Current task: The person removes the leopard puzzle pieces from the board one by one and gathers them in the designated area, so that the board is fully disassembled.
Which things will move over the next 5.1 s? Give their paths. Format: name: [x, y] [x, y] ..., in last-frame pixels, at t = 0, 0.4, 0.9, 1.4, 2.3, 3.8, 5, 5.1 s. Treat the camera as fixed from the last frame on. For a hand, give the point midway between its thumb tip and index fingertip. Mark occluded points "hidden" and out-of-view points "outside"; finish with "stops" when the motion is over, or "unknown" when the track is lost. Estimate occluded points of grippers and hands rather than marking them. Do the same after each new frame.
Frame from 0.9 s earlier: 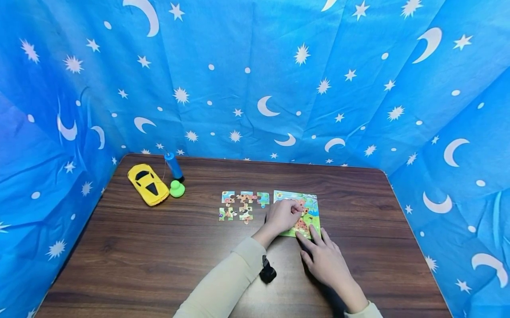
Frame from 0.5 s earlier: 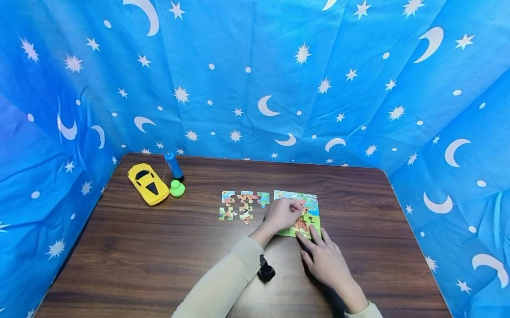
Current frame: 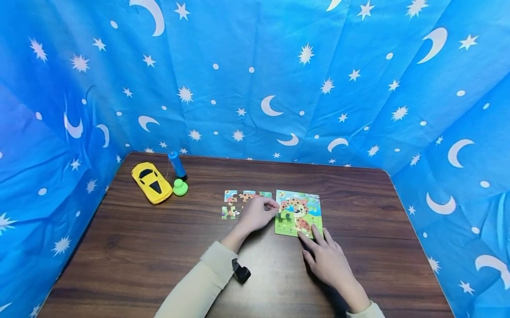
blue and green puzzle edge piece: [285, 214] [265, 211] [265, 214] [267, 215] hidden hidden [265, 215] [265, 215]
green grass puzzle corner piece: [283, 228] [283, 228] [283, 228] [283, 228] [283, 228] [286, 226] [236, 230] [231, 232]
left hand: [283, 208] [262, 209] [262, 211] [261, 211] [276, 218] [285, 222] [237, 223] [233, 225]

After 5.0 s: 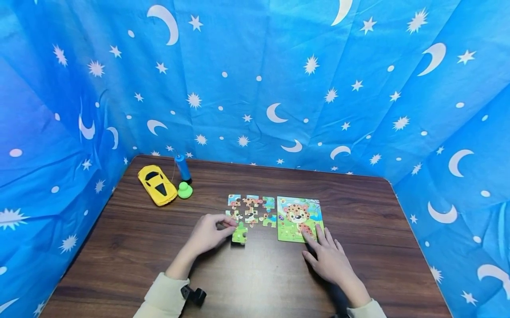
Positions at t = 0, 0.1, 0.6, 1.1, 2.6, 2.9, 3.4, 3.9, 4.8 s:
left hand: [241, 226] [236, 228] [230, 230] [231, 226] [297, 229] [299, 230] [299, 229] [300, 229] [289, 223]

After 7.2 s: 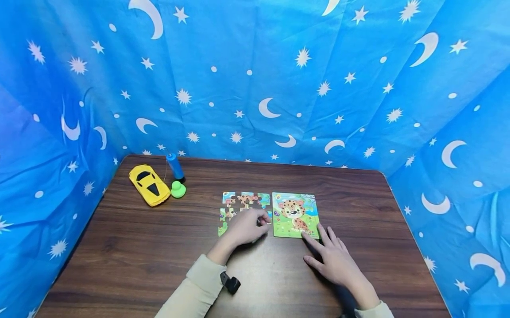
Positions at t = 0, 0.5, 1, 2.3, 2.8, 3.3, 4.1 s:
green and orange puzzle corner piece: [312, 229] [312, 229] [312, 229] [310, 227] [292, 226] [269, 229] [265, 233]
left hand: [273, 223] [299, 222] [307, 222] [311, 219] [293, 218] [270, 222] [263, 227]

